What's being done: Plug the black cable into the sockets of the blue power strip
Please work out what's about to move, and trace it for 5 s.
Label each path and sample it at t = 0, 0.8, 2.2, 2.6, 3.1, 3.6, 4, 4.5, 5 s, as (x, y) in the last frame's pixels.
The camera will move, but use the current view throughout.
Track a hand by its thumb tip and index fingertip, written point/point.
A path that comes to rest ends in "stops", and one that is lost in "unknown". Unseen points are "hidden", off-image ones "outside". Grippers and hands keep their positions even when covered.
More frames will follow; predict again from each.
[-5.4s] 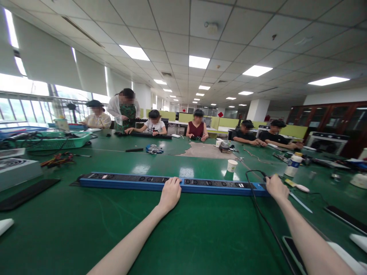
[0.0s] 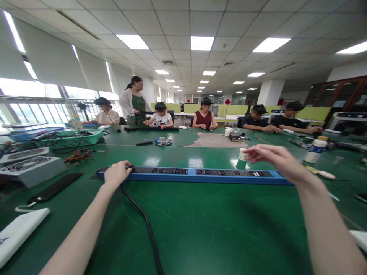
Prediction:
black power cable with plug: (146, 219) (148, 215) (168, 189) (167, 191) (168, 198) stops
left hand: (132, 168)/(130, 166) (131, 160)/(127, 157) (135, 146)/(132, 144) (137, 154)/(134, 155) (141, 160)/(138, 159) (141, 163)/(139, 161) (142, 164)/(139, 164) (142, 164)/(137, 165) (142, 157)/(138, 157)
right hand: (256, 152)/(246, 153) (242, 172)/(239, 169) stops

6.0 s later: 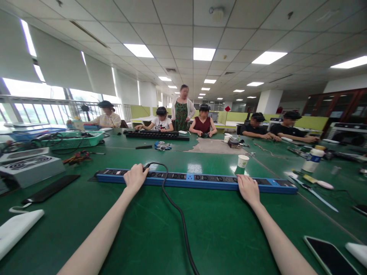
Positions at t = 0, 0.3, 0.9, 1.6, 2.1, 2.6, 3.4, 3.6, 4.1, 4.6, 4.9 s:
black power cable with plug: (173, 203) (173, 203) (172, 203) (172, 203) (170, 203) (172, 206) (163, 218) (169, 221) (172, 225) stops
left hand: (149, 167)/(143, 170) (148, 168)/(144, 170) (148, 167)/(143, 170) (152, 166)/(149, 167) (154, 165)/(157, 163) (158, 166)/(155, 167) (157, 168)/(160, 168) (164, 170)/(168, 170) (164, 172)/(165, 171) unknown

